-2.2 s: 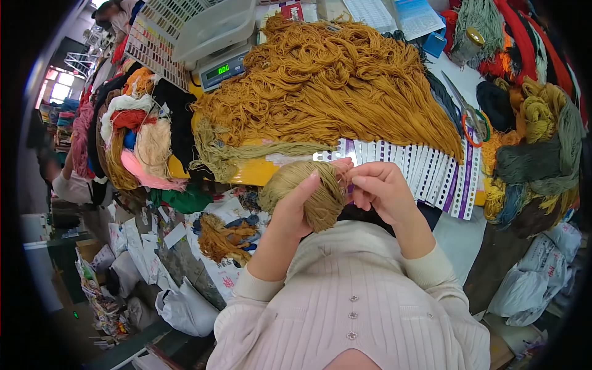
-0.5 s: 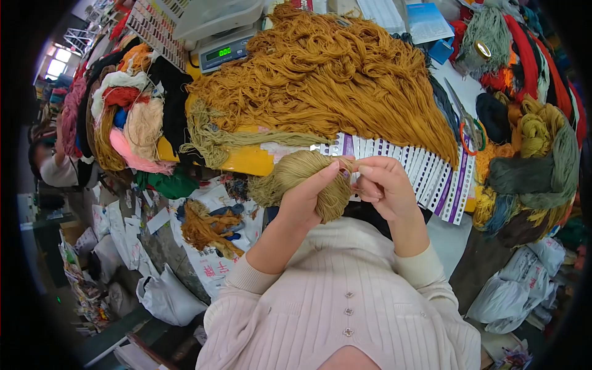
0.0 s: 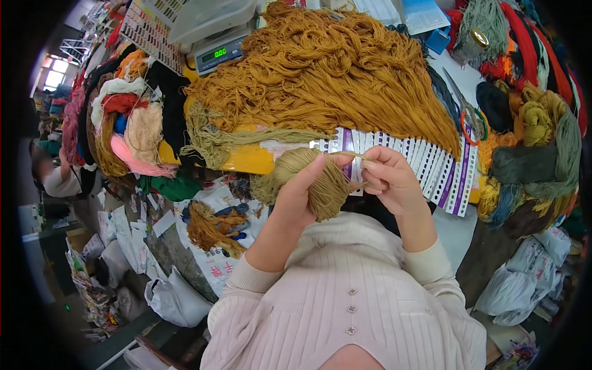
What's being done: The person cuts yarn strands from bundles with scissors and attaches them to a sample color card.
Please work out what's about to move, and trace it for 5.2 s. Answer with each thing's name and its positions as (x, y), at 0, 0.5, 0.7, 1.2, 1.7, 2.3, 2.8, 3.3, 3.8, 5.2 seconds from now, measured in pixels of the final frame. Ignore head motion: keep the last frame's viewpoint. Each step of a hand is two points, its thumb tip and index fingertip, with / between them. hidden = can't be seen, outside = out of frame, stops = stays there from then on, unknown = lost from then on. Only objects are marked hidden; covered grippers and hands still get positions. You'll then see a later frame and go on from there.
large olive yarn bundle: (305, 178) (307, 178) (307, 179) (309, 182) (313, 181) (314, 181) (309, 182) (308, 171) (208, 196) (317, 139)
small bunch of olive yarn strands: (355, 155) (354, 158) (360, 162) (363, 162) (365, 170) (365, 161) (361, 160) (360, 160) (471, 139) (427, 122)
white and purple punched sample card: (347, 143) (347, 143) (347, 143) (347, 143) (347, 143) (347, 143) (347, 143) (347, 143) (347, 143) (363, 153)
left hand: (318, 156)/(344, 156) (323, 157)/(350, 161) (327, 161)/(353, 164) (323, 163)/(354, 162) (337, 173)/(352, 166) (331, 167)/(355, 162) (332, 167)/(353, 158) (329, 160)/(340, 158) (165, 177)/(169, 173) (356, 142)/(354, 148)
right hand: (371, 165)/(364, 165) (359, 175)/(355, 176) (368, 175)/(364, 176) (362, 172)/(353, 173) (366, 182)/(361, 181) (373, 172)/(363, 169) (361, 171)/(349, 164) (369, 169)/(368, 171) (549, 150)/(548, 148) (367, 142)/(372, 138)

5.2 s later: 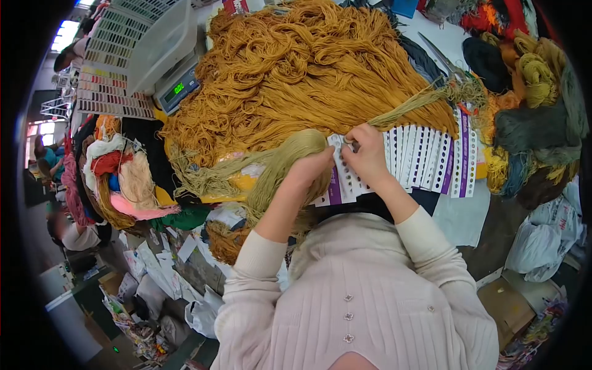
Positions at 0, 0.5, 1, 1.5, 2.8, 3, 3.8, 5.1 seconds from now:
large olive yarn bundle: (291, 157) (289, 158) (280, 166) (291, 159) (206, 187) (178, 204) (274, 209) (276, 209)
small bunch of olive yarn strands: (412, 105) (406, 111) (407, 113) (392, 118) (257, 155) (238, 162) stops
left hand: (334, 150)/(334, 156) (324, 150)/(326, 156) (294, 151)/(300, 149) (318, 146)/(323, 148) (194, 157)/(198, 153) (146, 173)/(152, 164) (305, 195)/(325, 182) (307, 198)/(324, 185)
right hand: (345, 147)/(350, 142) (332, 164)/(334, 145) (337, 154)/(338, 144) (339, 147)/(332, 143) (325, 162)/(323, 141) (324, 162)/(322, 140) (335, 197)/(326, 199) (332, 199)/(326, 199)

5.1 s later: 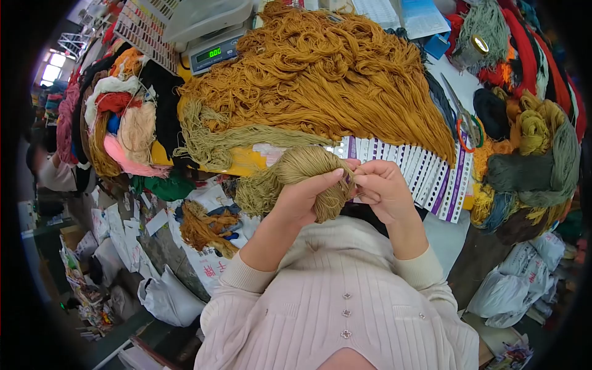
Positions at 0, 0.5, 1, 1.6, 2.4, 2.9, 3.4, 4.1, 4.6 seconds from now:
large olive yarn bundle: (303, 176) (297, 171) (304, 171) (302, 173) (314, 172) (315, 174) (316, 180) (322, 178) (322, 178)
small bunch of olive yarn strands: hidden hidden hidden (353, 157) (355, 161) (354, 163) (361, 164) (365, 170) (366, 169)
left hand: (339, 170)/(354, 165) (335, 163)/(348, 159) (335, 162)/(349, 163) (324, 158)/(345, 158) (337, 160)/(346, 158) (339, 163)/(347, 161) (327, 166)/(349, 166) (340, 174)/(351, 168) (341, 173)/(351, 167)
right hand: (360, 177)/(354, 176) (359, 167)/(352, 167) (355, 170)/(344, 168) (365, 168)/(357, 167) (358, 171)/(351, 177) (357, 175)/(352, 175) (367, 177)/(355, 172) (362, 181)/(353, 178) (357, 179)/(350, 175)

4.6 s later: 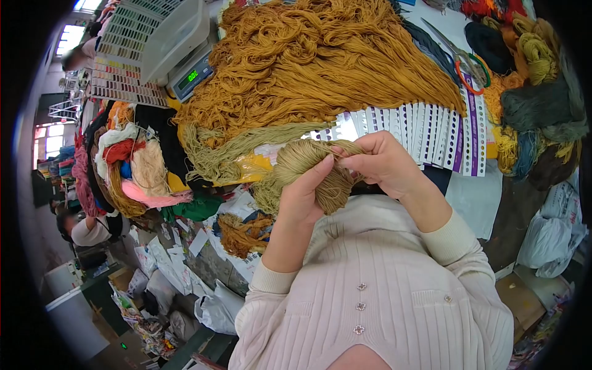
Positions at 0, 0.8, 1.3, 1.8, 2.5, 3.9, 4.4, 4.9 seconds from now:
large olive yarn bundle: (308, 168) (310, 169) (308, 173) (304, 175) (226, 211) (309, 133) (306, 132) (316, 132)
small bunch of olive yarn strands: (352, 146) (350, 145) (350, 146) (349, 151) (400, 117) (426, 87) stops
white and purple punched sample card: (349, 129) (349, 129) (349, 129) (349, 129) (349, 129) (364, 142) (365, 144) (372, 144)
left hand: (326, 158)/(336, 148) (324, 157)/(333, 145) (321, 166)/(333, 154) (311, 165)/(323, 162) (177, 213)/(182, 208) (350, 125)/(353, 128) (324, 117)/(327, 118) (349, 121)/(351, 124)
right hand: (343, 160)/(336, 158) (345, 159)/(339, 160) (352, 159)/(342, 156) (352, 166)/(345, 163) (534, 84)/(532, 81) (355, 135)/(356, 120) (357, 129)/(358, 115) (370, 116)/(365, 110)

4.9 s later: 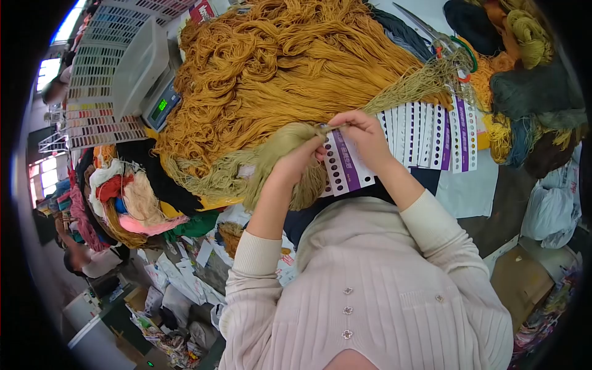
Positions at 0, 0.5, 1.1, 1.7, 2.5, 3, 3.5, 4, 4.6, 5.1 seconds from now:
large olive yarn bundle: (289, 153) (287, 157) (292, 154) (242, 182) (236, 176) (165, 233) (201, 178) (178, 220) (286, 225) (286, 231)
small bunch of olive yarn strands: (402, 91) (392, 95) (391, 92) (266, 140) (271, 148) (237, 150) stops
white and purple punched sample card: (347, 162) (348, 164) (345, 165) (348, 166) (348, 167) (334, 152) stops
left hand: (322, 136)/(324, 138) (318, 156)/(323, 129) (323, 137)/(327, 137) (205, 143)/(210, 147) (245, 149)/(243, 145) (113, 241)/(113, 240) (192, 157)/(197, 156) (166, 209)/(173, 206) (281, 213)/(319, 192) (279, 218)/(312, 192)
right hand: (343, 129)/(336, 124) (327, 132)/(330, 137) (327, 129)/(324, 132) (328, 139)/(324, 137) (322, 147)/(318, 128) (318, 159)/(310, 139) (311, 197)/(286, 188) (306, 198)/(286, 187) (321, 213)/(314, 213) (321, 214)/(314, 214)

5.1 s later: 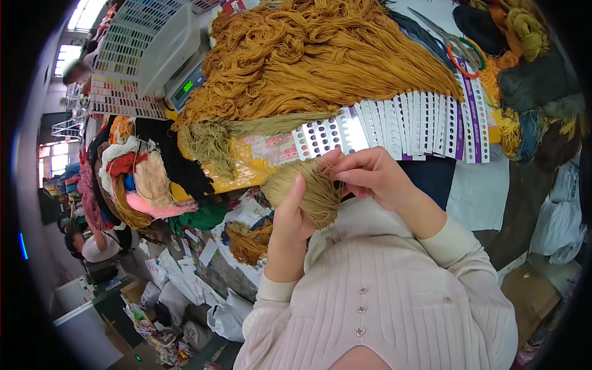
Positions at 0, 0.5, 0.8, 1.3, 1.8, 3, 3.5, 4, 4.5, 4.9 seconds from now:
left hand: (298, 172)/(333, 154) (297, 174)/(331, 156) (295, 174)/(332, 159) (322, 173)/(332, 166) (304, 172)/(330, 161) (316, 176)/(336, 163) (321, 174)/(332, 160) (319, 171)/(333, 161) (325, 168)/(338, 161) (312, 171)/(337, 165)
right hand: (342, 174)/(334, 175) (348, 165)/(336, 163) (341, 178)/(333, 178) (344, 178)/(338, 180) (344, 170)/(338, 172) (350, 172)/(345, 173) (353, 172)/(351, 174) (351, 169)/(344, 171) (350, 178)/(345, 179) (355, 168)/(343, 166)

